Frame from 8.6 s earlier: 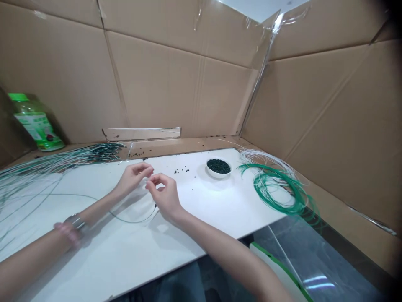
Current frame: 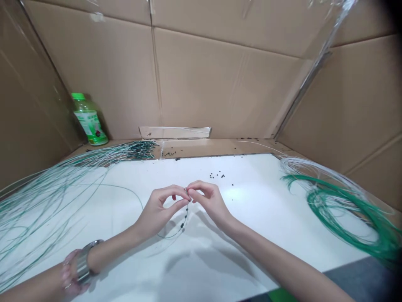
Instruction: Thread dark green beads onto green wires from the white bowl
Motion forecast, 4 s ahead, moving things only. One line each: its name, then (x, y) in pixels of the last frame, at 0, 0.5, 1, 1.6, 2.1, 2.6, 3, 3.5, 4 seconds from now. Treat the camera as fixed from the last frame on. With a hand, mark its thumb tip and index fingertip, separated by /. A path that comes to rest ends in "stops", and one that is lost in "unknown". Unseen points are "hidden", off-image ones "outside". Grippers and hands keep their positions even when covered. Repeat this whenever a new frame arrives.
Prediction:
white bowl of dark green beads: hidden hidden hidden hidden (175, 132) (175, 132) (182, 134) (185, 136) (231, 148)
green wire with threaded beads: (170, 237) (170, 234) (170, 232) (169, 218) (170, 220) (170, 226) (170, 223) (170, 223) (166, 225)
left hand: (188, 199)/(188, 203) (190, 202)/(192, 205) (189, 201)/(190, 205) (178, 184)/(179, 186) stops
right hand: (187, 190)/(185, 193) (188, 193)/(189, 196) (189, 192)/(189, 196) (182, 185)/(183, 188) (177, 186)/(186, 185) (192, 150)/(192, 151) (187, 139)/(186, 135) (189, 142)/(190, 140) (236, 159)/(236, 156)

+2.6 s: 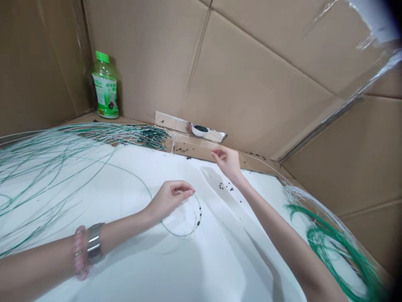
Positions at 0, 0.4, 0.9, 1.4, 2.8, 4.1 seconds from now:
white bowl of dark green beads: (200, 130) (199, 132) (201, 136) (248, 164) (254, 185) (254, 185)
green wire with threaded beads: (179, 235) (180, 231) (180, 233) (175, 232) (190, 233) (198, 234)
left hand: (194, 193)/(194, 195) (194, 192)/(193, 196) (194, 191)/(193, 195) (196, 193)/(191, 193) (208, 197)/(207, 198) (209, 201)/(205, 198)
right hand: (211, 154)/(210, 155) (202, 139)/(201, 135) (202, 143)/(203, 141) (249, 175)/(250, 172) (208, 198)/(206, 201) (213, 208)/(215, 212)

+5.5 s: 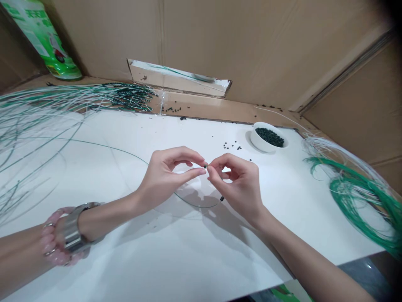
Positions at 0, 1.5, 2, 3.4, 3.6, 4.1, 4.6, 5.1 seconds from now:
green wire with threaded beads: (193, 206) (191, 206) (192, 206) (215, 189) (224, 189) (232, 192) (220, 190) (200, 189)
dark green bead: hidden hidden hidden hidden hidden hidden (208, 158) (199, 172)
left hand: (207, 170)/(205, 165) (204, 166)/(205, 168) (204, 167)/(206, 170) (232, 137)/(228, 145) (223, 147)/(219, 147) (227, 146)/(226, 149) (212, 159)/(206, 160) (199, 174)/(194, 171)
right hand: (210, 170)/(211, 174) (216, 167)/(212, 174) (212, 167)/(207, 172) (251, 148)/(250, 151) (266, 151)/(263, 153) (263, 156)/(260, 159) (232, 150)/(230, 153) (203, 176)/(205, 180)

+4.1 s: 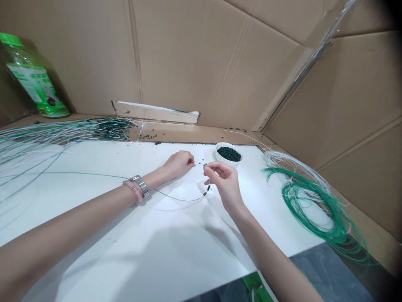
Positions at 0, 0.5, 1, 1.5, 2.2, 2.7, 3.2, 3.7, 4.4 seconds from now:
green wire with threaded beads: (182, 200) (167, 197) (153, 199) (155, 200) (154, 201) (154, 201) (154, 200) (155, 201) (157, 204)
dark green bead: hidden (162, 174) (154, 186) (156, 189) (154, 189) (153, 186) stops
left hand: (193, 164)/(193, 167) (163, 174)/(162, 176) (154, 187)/(151, 185) (155, 189)/(153, 186) (154, 187)/(152, 188) (153, 185)/(153, 190) (153, 183)/(154, 191) (154, 185)/(155, 191) (155, 184)/(155, 187)
right hand: (204, 169)/(204, 171) (175, 166)/(175, 168) (157, 188)/(157, 191) (159, 194)/(157, 195) (159, 192)/(156, 195) (158, 190)/(156, 193) (158, 189)/(155, 192) (157, 189)/(156, 192) (162, 184)/(159, 188)

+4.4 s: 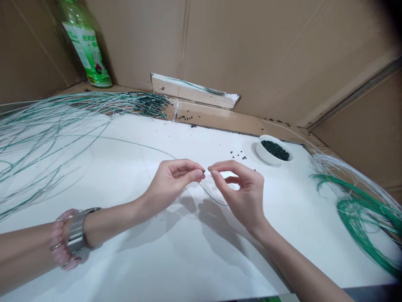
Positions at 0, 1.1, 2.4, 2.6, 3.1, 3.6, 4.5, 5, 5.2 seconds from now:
green wire with threaded beads: (209, 195) (208, 193) (219, 195) (226, 188) (237, 181) (230, 184) (222, 190) stops
left hand: (206, 172)/(204, 175) (206, 174)/(205, 175) (238, 156)/(232, 161) (253, 152)/(246, 157) (238, 158)/(233, 162) (233, 133)/(232, 139) (234, 170)/(229, 172) (225, 172)/(221, 173) (225, 170)/(224, 172)
right hand: (214, 173)/(212, 177) (209, 177)/(206, 178) (239, 160)/(235, 161) (252, 153)/(248, 157) (271, 143)/(262, 150) (251, 152)/(249, 157) (233, 176)/(233, 180) (235, 174)/(229, 179) (231, 174)/(227, 178)

